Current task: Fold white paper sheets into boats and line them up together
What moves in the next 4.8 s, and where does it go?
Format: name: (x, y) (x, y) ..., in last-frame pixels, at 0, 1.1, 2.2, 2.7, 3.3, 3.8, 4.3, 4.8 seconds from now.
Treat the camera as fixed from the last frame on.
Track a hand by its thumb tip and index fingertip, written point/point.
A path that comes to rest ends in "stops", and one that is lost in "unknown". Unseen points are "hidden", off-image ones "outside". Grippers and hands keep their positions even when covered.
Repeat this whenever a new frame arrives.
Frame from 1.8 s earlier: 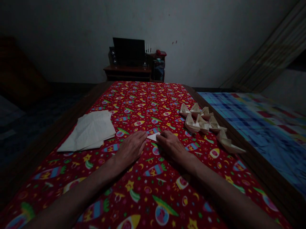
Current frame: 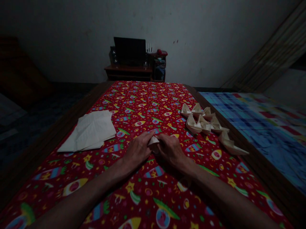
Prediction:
white folded paper boat: (153, 142) (156, 146) (155, 147) (156, 152) (157, 152) stops
left hand: (152, 143)/(157, 133) (151, 165)/(159, 152) (155, 146)/(152, 142) (156, 144)/(155, 145) (155, 144)/(156, 146) (154, 142)/(154, 144) (155, 146)/(155, 149) (153, 144)/(153, 147)
right hand: (159, 143)/(158, 143) (165, 154)/(155, 148) (163, 147)/(157, 143) (160, 145)/(160, 147) (160, 145)/(159, 147) (162, 144)/(162, 148) (161, 147)/(161, 151) (163, 147)/(163, 151)

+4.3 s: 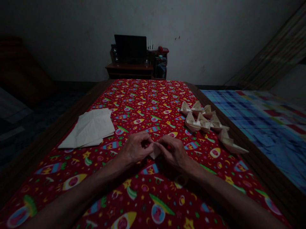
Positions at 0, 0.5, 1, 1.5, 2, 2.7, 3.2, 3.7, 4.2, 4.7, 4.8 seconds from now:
white folded paper boat: (154, 151) (155, 151) (154, 142) (155, 141) (155, 143) (153, 142) (152, 143) (153, 142) stops
left hand: (152, 144)/(152, 146) (150, 142)/(150, 145) (140, 138)/(140, 139) (142, 140)/(143, 139) (151, 141)/(151, 134) (145, 139)/(146, 142) (144, 141)/(146, 139) (145, 139)/(144, 142) (153, 139)/(148, 140) (151, 139)/(146, 142) (150, 138)/(145, 141)
right hand: (158, 145)/(158, 148) (160, 144)/(160, 148) (168, 139)/(167, 142) (167, 139)/(168, 141) (167, 144)/(166, 146) (163, 145)/(164, 149) (163, 142)/(165, 146) (164, 140)/(165, 145) (162, 140)/(164, 144) (157, 140)/(164, 144) (158, 140)/(163, 143)

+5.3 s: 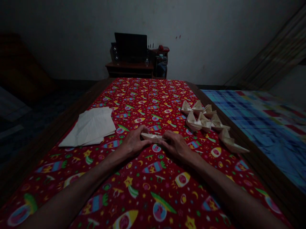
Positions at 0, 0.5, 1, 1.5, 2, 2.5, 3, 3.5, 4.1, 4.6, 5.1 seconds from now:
white folded paper boat: (153, 137) (154, 137) (152, 149) (153, 144) (154, 145) (154, 143) (153, 143) (159, 144) (149, 133) (154, 141) (157, 143)
left hand: (151, 141)/(149, 133) (153, 141)/(152, 134) (150, 145)/(151, 145) (156, 150)/(157, 141) (154, 146)/(156, 133) (153, 144)/(154, 137) (151, 142)/(152, 140) (156, 151)/(161, 143) (153, 136)/(151, 128) (152, 146)/(154, 142) (149, 148)/(155, 144)
right hand: (160, 142)/(164, 143) (162, 141)/(163, 143) (160, 146)/(159, 147) (162, 146)/(166, 149) (159, 147)/(163, 150) (159, 144)/(161, 146) (160, 143)/(165, 149) (161, 139)/(166, 148) (160, 144)/(155, 136) (162, 145)/(156, 140) (170, 149)/(163, 144)

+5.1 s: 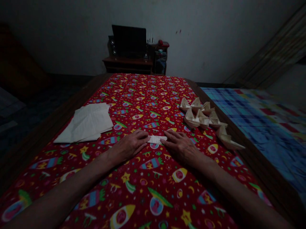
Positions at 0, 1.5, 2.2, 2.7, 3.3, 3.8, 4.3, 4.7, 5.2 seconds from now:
white folded paper boat: (155, 139) (157, 143) (157, 145) (156, 145) (155, 145) (153, 144) (154, 145) (152, 142) (155, 144)
left hand: (147, 145)/(153, 141) (152, 146)/(156, 146) (151, 147)/(154, 149) (151, 147)/(154, 148) (149, 153)/(159, 151) (136, 148)/(148, 143) (146, 142)/(150, 138) (141, 141)/(143, 141) (141, 142)/(140, 146)
right hand: (168, 146)/(161, 141) (157, 145)/(165, 148) (158, 148)/(161, 151) (161, 146)/(163, 153) (164, 159)/(156, 153) (166, 162)/(159, 153) (163, 153)/(164, 151) (166, 144)/(164, 146) (169, 144)/(166, 144)

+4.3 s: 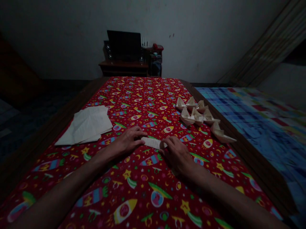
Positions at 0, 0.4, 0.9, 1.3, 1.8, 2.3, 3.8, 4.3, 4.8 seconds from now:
white folded paper boat: (153, 143) (151, 140) (153, 141) (151, 143) (151, 141) (153, 145) (153, 151) (157, 150) (153, 146)
left hand: (144, 140)/(148, 137) (140, 140)/(142, 140) (140, 141)/(140, 144) (144, 143)/(146, 144) (146, 138)/(150, 138) (151, 142)/(153, 141) unknown
right hand: (161, 150)/(162, 148) (163, 141)/(162, 143) (166, 141)/(164, 141) (162, 144)/(165, 149) (159, 144)/(159, 146) (160, 146)/(159, 145) (161, 147)/(161, 151) (159, 146)/(162, 152) (158, 148)/(157, 152)

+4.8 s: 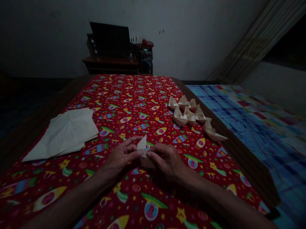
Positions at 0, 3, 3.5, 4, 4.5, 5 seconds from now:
white folded paper boat: (145, 153) (209, 130) (207, 130) (208, 129) (207, 128) (211, 131)
left hand: (143, 151)/(143, 138) (142, 154)/(148, 153) stops
right hand: (150, 154)/(149, 159) (210, 128)/(214, 136) (209, 132)/(210, 135) (212, 131)/(213, 134) (210, 131)/(211, 133) (197, 130)/(200, 137)

